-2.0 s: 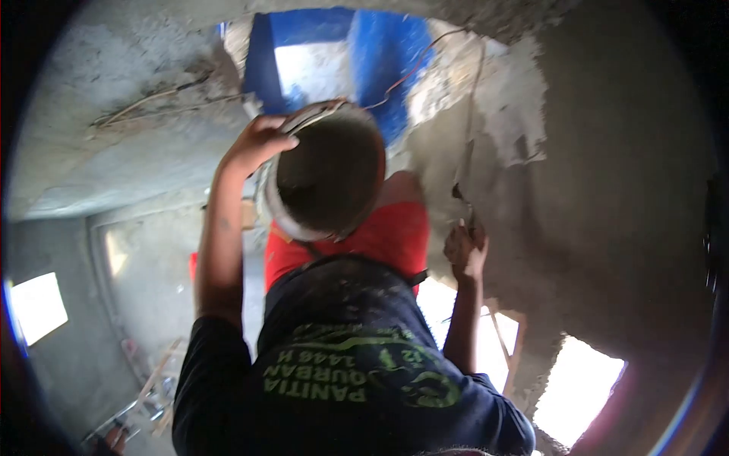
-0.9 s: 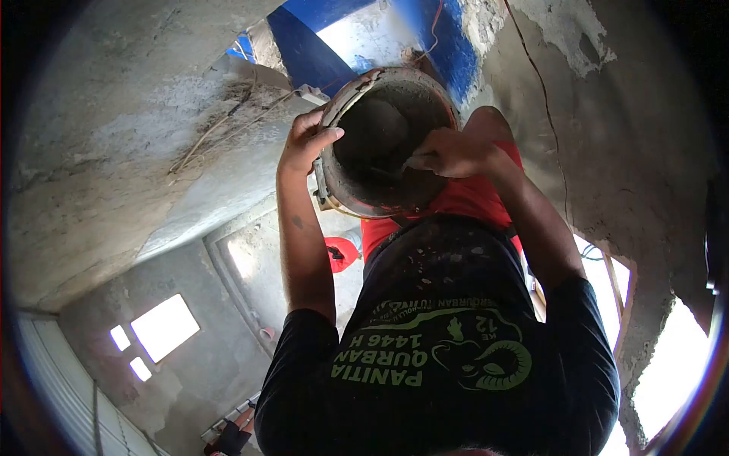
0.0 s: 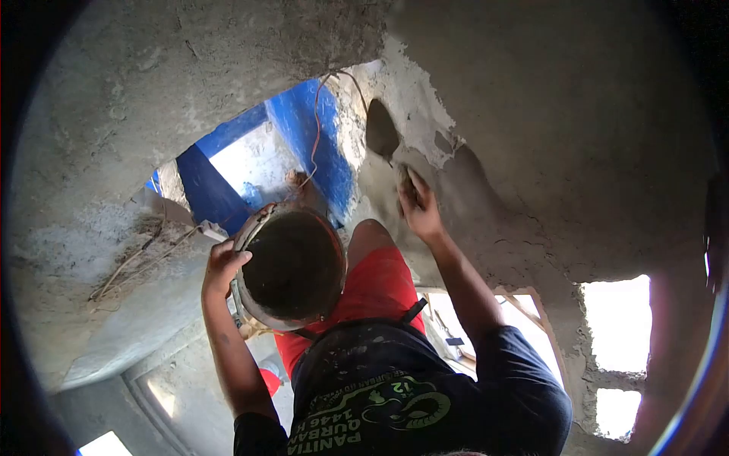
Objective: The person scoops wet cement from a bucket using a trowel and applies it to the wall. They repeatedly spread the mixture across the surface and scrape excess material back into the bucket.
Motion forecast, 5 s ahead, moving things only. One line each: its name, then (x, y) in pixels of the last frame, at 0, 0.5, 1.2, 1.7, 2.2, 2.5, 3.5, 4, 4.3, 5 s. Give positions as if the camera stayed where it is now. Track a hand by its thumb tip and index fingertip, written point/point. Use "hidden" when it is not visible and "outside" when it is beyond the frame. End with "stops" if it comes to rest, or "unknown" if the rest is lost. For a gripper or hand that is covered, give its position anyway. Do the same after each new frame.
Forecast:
metal cement trowel: (387, 144) (414, 68) (404, 83) (425, 137) (405, 264) (312, 292) (300, 289) (398, 119) (409, 44) (403, 35)
left hand: (248, 256)/(250, 241) (242, 270)/(244, 245) (245, 271)/(246, 255) (239, 278)/(242, 260) (236, 266)/(237, 247) (245, 269)/(247, 257) (244, 264)/(245, 247) (245, 262)/(249, 242) (244, 265)/(246, 244) (241, 273)/(242, 254)
right hand: (398, 192)/(402, 172) (398, 120)/(418, 85) (398, 117)/(412, 87) (420, 176)/(433, 144) (401, 267)/(399, 266) (341, 286)/(335, 273) (340, 285)/(329, 285) (399, 163)/(402, 162) (402, 74)/(404, 79) (395, 60)/(387, 71)

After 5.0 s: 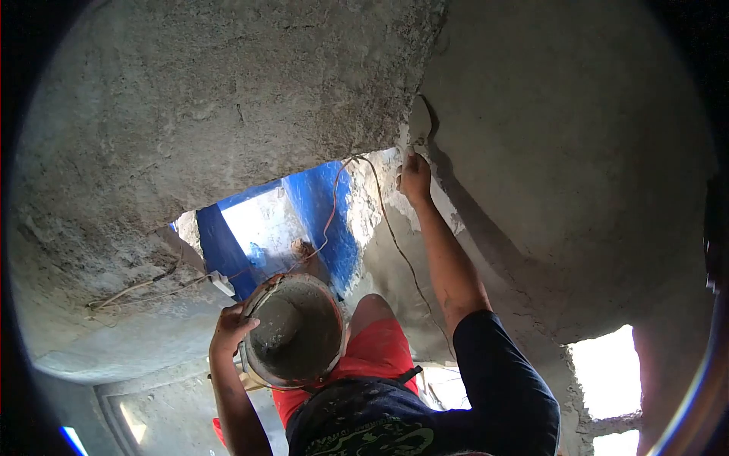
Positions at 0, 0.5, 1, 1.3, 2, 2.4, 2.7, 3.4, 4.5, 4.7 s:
metal cement trowel: (418, 129) (421, 144) (424, 134) (424, 130) (420, 146) (424, 145) (431, 131) (443, 182) (453, 209) (443, 190)
right hand: (409, 152)/(402, 161) (416, 164)/(411, 172) (416, 168)/(420, 166) (413, 158)/(422, 156) (411, 171)/(422, 170) (415, 174)/(424, 173) (425, 163)/(435, 162) (446, 202)/(454, 200) (453, 234)/(461, 232) (443, 230)/(452, 223)

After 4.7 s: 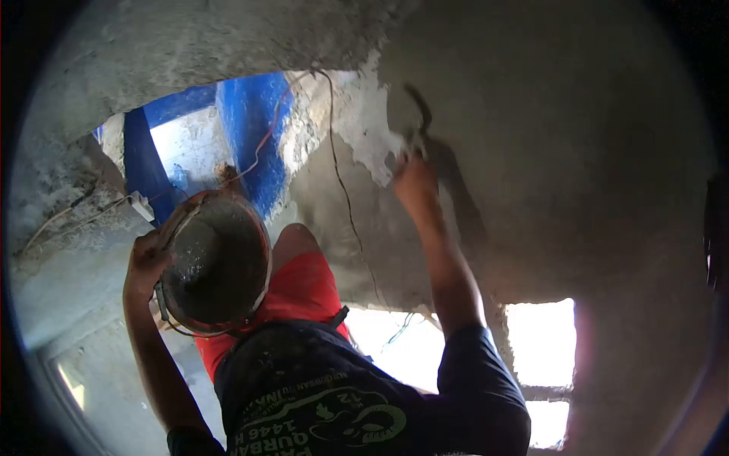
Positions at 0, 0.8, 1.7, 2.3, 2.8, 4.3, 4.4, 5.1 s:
round cement bucket: (214, 263) (203, 266) (229, 259) (231, 257) (225, 256) (219, 263) stops
metal cement trowel: (407, 123) (399, 189) (224, 283) (232, 271) (342, 180) (390, 70) (391, 72) (377, 105)
left hand: (169, 257)/(173, 230) (158, 265)/(158, 241) (196, 242)/(198, 233) (197, 239)/(193, 226) (187, 235)/(191, 218) (179, 251)/(182, 236) stops
right hand: (398, 163)/(407, 159) (390, 225)/(392, 222) (249, 273)/(246, 270) (268, 269)/(260, 284) (348, 217)/(344, 203) (372, 106)/(376, 104) (373, 103)/(376, 101) (365, 126)/(371, 119)

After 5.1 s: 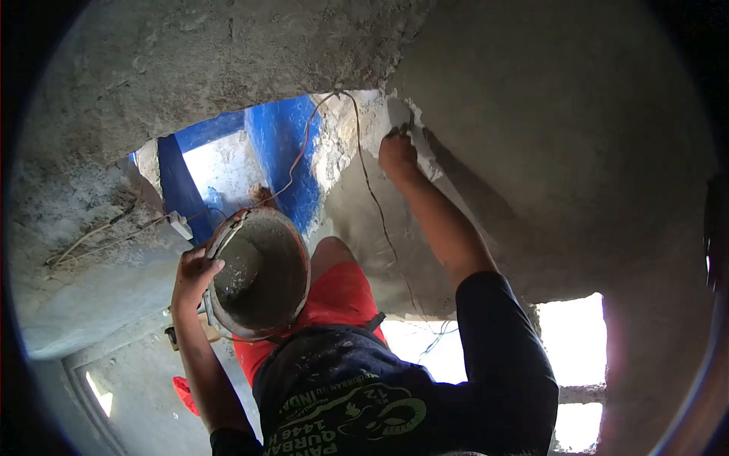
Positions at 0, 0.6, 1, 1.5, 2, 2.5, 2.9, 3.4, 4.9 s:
round cement bucket: (257, 274) (256, 273) (257, 274) (260, 272) (245, 270) (236, 262) (252, 255) (262, 254) (278, 260)
metal cement trowel: (400, 120) (403, 131) (411, 139) (402, 119) (423, 137) (387, 282) (357, 268) (388, 259) (286, 279)
left hand: (219, 265)/(221, 248) (217, 267)/(217, 241) (216, 265)/(216, 247) (218, 262)/(219, 246) (198, 261)/(199, 246) (186, 253)/(185, 244) (210, 235)/(210, 229) (222, 236)/(224, 225) (251, 247)/(246, 233)
right hand: (391, 141)/(396, 134) (396, 153)/(400, 147) (405, 167)/(406, 158) (392, 143)/(393, 140) (414, 174)/(416, 164) (401, 287)/(387, 291) (381, 289)/(362, 291) (394, 289)/(383, 288) (306, 285)/(319, 292)

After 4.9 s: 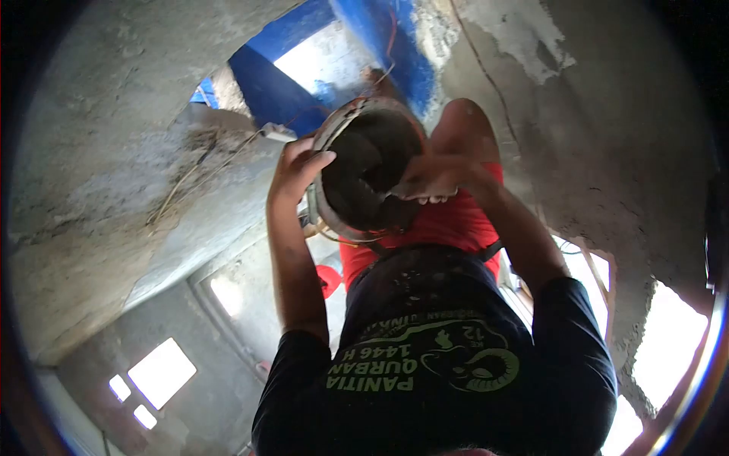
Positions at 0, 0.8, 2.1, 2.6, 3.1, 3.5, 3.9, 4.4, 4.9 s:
round cement bucket: (369, 169) (360, 164) (342, 174) (340, 175) (343, 178) (340, 180) (347, 176) (341, 175) (343, 181)
metal cement trowel: (382, 189) (387, 171) (387, 176) (431, 120) (534, 4) (524, 53) (520, 2) outside outside
left hand: (333, 160)/(329, 143) (309, 154)/(310, 143) (297, 167)/(301, 156) (287, 172)/(292, 151) (288, 177)/(294, 155) (284, 184)/(289, 164) (293, 175)/(301, 156) (289, 179)/(295, 158) (290, 182)/(295, 161)
right hand: (405, 196)/(421, 202) (416, 196)/(421, 204) (424, 211)/(419, 200) (457, 169)/(461, 145) (523, 40)/(527, 49) (515, 88)/(512, 97) (509, 39)/(521, 36) (520, 39)/(523, 37) (505, 3)/(510, 6)

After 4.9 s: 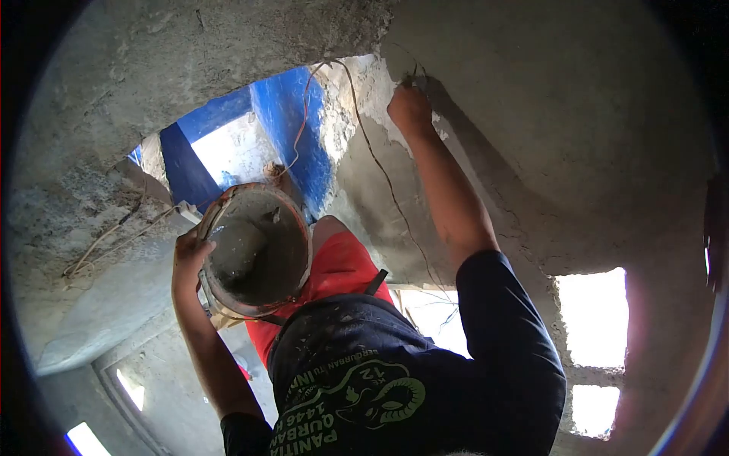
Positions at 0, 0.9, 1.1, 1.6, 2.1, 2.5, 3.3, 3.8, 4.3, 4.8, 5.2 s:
metal cement trowel: (401, 68) (395, 101) (398, 58) (416, 81) (406, 104) (428, 150) (416, 98) (433, 118) (437, 149) (424, 150) (443, 144)
left hand: (210, 245)/(215, 228) (203, 259)/(202, 238) (206, 256)/(207, 236) (207, 254)/(207, 235) (206, 250)/(207, 233) (203, 254)/(202, 236) (204, 261)/(206, 241) (199, 255)/(199, 240) (199, 254)/(201, 237) (203, 255)/(204, 236) (202, 246)/(203, 230)
right hand: (396, 97)/(400, 99) (381, 116)/(381, 117) (391, 92)/(391, 92) (421, 123)/(423, 121) (411, 142)/(412, 142) (430, 180)/(431, 178) (418, 140)/(417, 142) (433, 162)/(435, 156) (444, 186)/(445, 182) (427, 183)/(428, 182) (445, 183)/(447, 180)

